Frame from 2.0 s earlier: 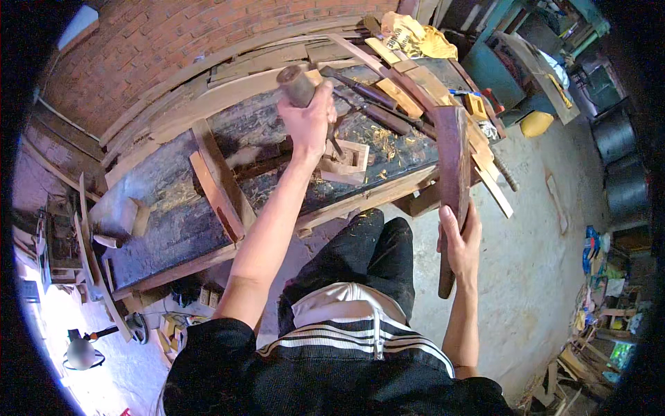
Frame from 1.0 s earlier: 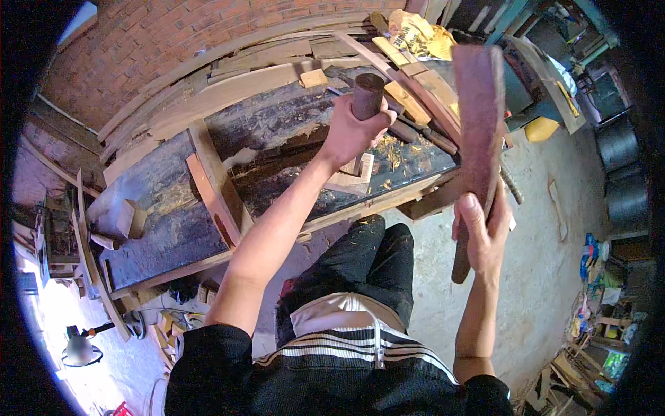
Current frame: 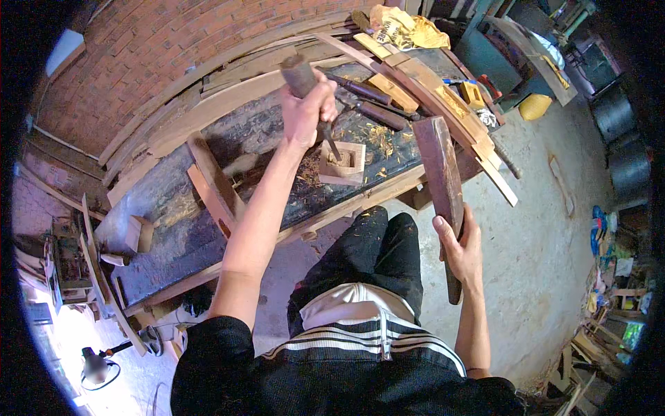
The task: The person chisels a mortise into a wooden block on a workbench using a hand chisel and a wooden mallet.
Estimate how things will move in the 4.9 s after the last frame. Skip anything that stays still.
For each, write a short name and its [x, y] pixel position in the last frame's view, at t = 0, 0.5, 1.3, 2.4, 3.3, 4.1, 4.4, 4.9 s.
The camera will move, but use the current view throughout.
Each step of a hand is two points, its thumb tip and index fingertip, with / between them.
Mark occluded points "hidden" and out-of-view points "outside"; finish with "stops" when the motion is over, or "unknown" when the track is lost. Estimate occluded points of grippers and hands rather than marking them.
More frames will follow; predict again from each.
wooden-handled chisel: [304, 85] [390, 135] [324, 152] [279, 96] [333, 119] [353, 120] [402, 150] [319, 105]
dark wooden mallet: [445, 192] [526, 123] [454, 192] [451, 197] [446, 201] [450, 162] [439, 136] [435, 164]
mortised wooden block: [343, 163] [343, 163] [343, 163] [329, 175] stops
left hand: [331, 82]/[322, 82] [405, 145]/[406, 131] [321, 177]/[328, 147] [314, 96]/[303, 98] [361, 110]/[348, 106] [379, 124]/[365, 108] [417, 156]/[407, 134] [351, 110]/[342, 105]
right hand: [436, 217]/[445, 209] [467, 176]/[472, 145] [444, 216]/[453, 213] [441, 219]/[449, 219] [435, 226]/[444, 223] [442, 203]/[451, 184] [445, 178]/[459, 150] [427, 203]/[438, 192]

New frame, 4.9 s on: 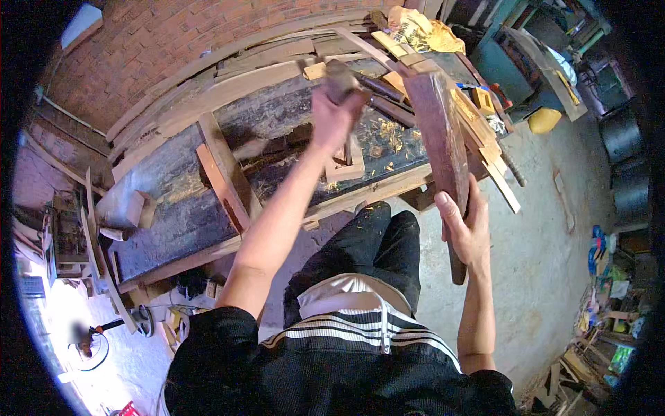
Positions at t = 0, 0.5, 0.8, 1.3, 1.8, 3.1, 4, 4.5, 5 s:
wooden-handled chisel: [339, 92] [309, 77] [329, 84] [372, 121] [322, 105] [400, 152] [337, 99] [409, 151] [325, 84]
dark wooden mallet: [447, 158] [445, 180] [438, 180] [472, 125] [408, 144] [461, 121] [446, 160] [486, 138] [461, 167]
left hand: [370, 100]/[362, 94] [324, 61]/[340, 66] [344, 77]/[359, 84] [397, 130]/[388, 124] [344, 100]/[341, 101] [411, 161]/[409, 140] [364, 96]/[356, 100] [419, 158]/[415, 139] [353, 80]/[346, 89]
right hand: [437, 195]/[448, 187] [435, 214]/[446, 210] [428, 213]/[439, 210] [444, 170]/[464, 148] [406, 197]/[436, 181] [437, 190]/[461, 159] [436, 196]/[445, 186] [459, 197]/[477, 168] [447, 201]/[456, 189]

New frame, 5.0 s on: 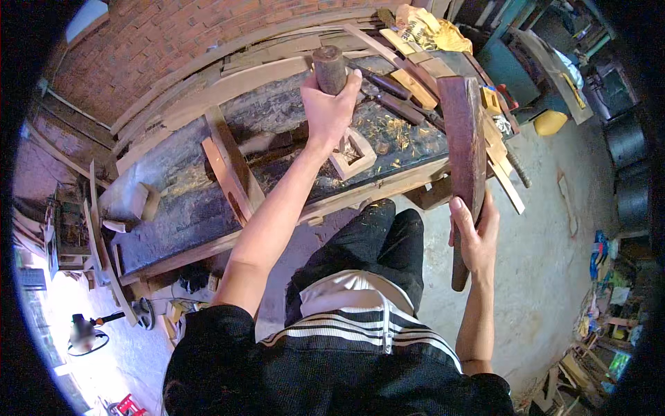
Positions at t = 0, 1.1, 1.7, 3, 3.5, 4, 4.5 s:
wooden-handled chisel: [331, 79] [375, 123] [338, 119] [321, 122] [332, 148] [314, 85] [357, 112]
dark wooden mallet: [467, 164] [420, 143] [460, 191] [457, 192] [452, 196] [455, 195] [454, 188]
mortised wooden block: [352, 154] [352, 154] [352, 154] [350, 135] [357, 158] stops
left hand: [360, 75]/[352, 84] [399, 118]/[389, 118] [323, 161]/[361, 127] [336, 141]/[326, 126] [342, 164]/[328, 149] [339, 67]/[337, 84] [387, 107]/[378, 108]
right hand: [452, 198]/[461, 186] [418, 195]/[442, 169] [446, 216]/[455, 211] [444, 226]/[455, 216] [437, 226]/[449, 217] [441, 226]/[451, 217] [442, 222]/[453, 208]

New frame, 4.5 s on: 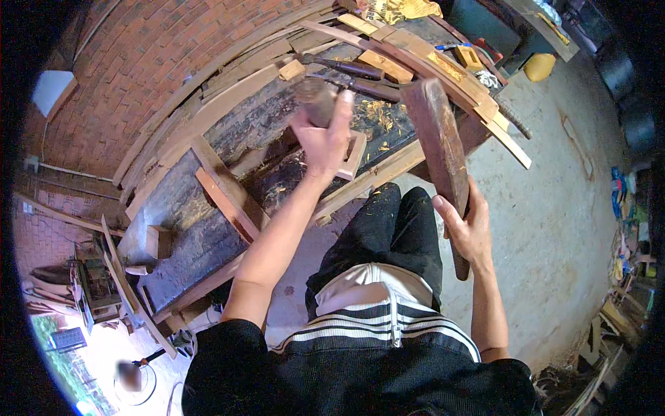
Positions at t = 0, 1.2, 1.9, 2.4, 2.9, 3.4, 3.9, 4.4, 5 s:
wooden-handled chisel: [320, 110] [294, 86] [378, 106] [288, 84] [328, 86] [421, 120] [295, 73] [334, 143] [332, 144]
dark wooden mallet: [444, 161] [462, 157] [432, 107] [451, 135] [448, 147] [469, 100] [443, 135] [454, 153] [457, 162]
mortised wooden block: [350, 156] [350, 156] [350, 156] [350, 156] [350, 156] [350, 156] [350, 156] [328, 160] [334, 157]
left hand: [349, 96]/[340, 100] [319, 68]/[321, 86] [397, 108]/[378, 98] [304, 67]/[307, 72] [351, 74]/[344, 70] [428, 132]/[418, 112] [328, 61]/[324, 68] [333, 167]/[356, 128] [340, 171]/[328, 124]
right hand: [437, 201]/[449, 183] [448, 194]/[460, 171] [431, 155]/[446, 127] [437, 179]/[448, 158] [440, 185]/[449, 163] [460, 160]/[469, 125] [432, 186]/[447, 161] [441, 193]/[453, 175] [442, 196]/[454, 181]

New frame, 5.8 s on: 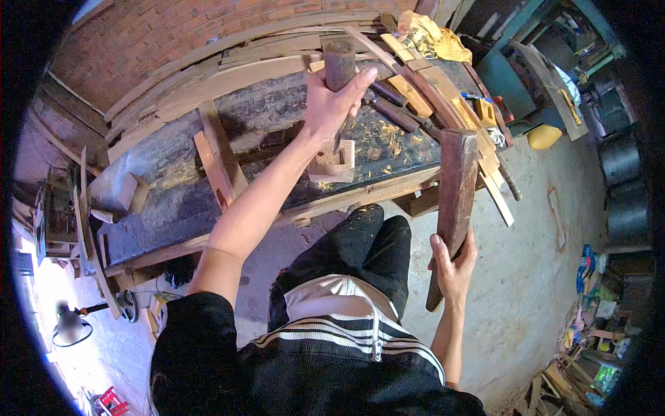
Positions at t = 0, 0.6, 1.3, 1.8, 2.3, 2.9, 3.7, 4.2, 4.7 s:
wooden-handled chisel: [339, 75] [412, 138] [410, 156] [347, 97] [421, 151] [372, 105] [374, 105] [406, 139] [391, 130]
dark wooden mallet: [454, 206] [533, 177] [464, 175] [457, 189] [459, 162] [472, 181] [466, 177] [444, 149] [455, 164]
left hand: [373, 73]/[362, 87] [424, 141]/[418, 127] [419, 163]/[410, 145] [372, 94]/[366, 99] [425, 153]/[421, 143] [393, 113]/[386, 111] [398, 107]/[389, 103] [420, 146]/[414, 130] [404, 139]/[401, 125]
right hand: [434, 234]/[447, 225] [486, 216]/[495, 188] [440, 211]/[458, 192] [436, 221]/[452, 208] [456, 206]/[474, 182] [447, 215]/[460, 200] [442, 211]/[457, 197] [437, 198]/[458, 171] [431, 205]/[449, 187]

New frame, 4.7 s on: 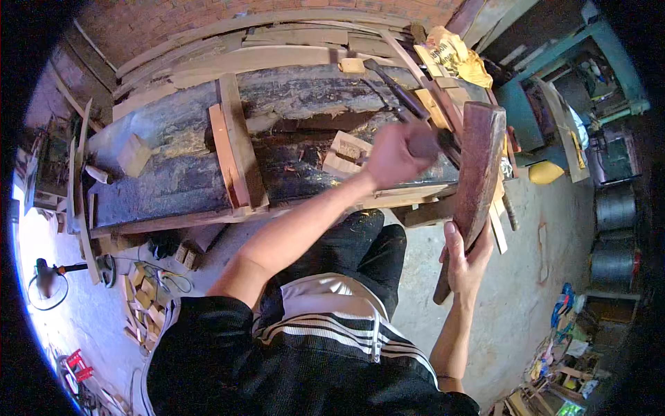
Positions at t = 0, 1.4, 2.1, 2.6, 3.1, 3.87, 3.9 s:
wooden-handled chisel: [419, 142] [414, 125] [412, 132] [392, 91] [401, 99] stops
dark wooden mallet: [475, 187] [571, 210] [468, 179] [466, 203] [467, 191] [460, 190] [464, 185]
left hand: [429, 154]/[429, 139] [434, 136]/[427, 127] [423, 144]/[421, 130] [415, 97]/[401, 105] [423, 110]/[419, 107] [424, 114]/[415, 114] [424, 115]/[415, 114]
right hand: [447, 222]/[464, 208] [517, 226]/[528, 196] [445, 218]/[465, 207] [445, 230]/[457, 223] [446, 222]/[457, 216] [442, 221]/[455, 214] [446, 219]/[460, 211]

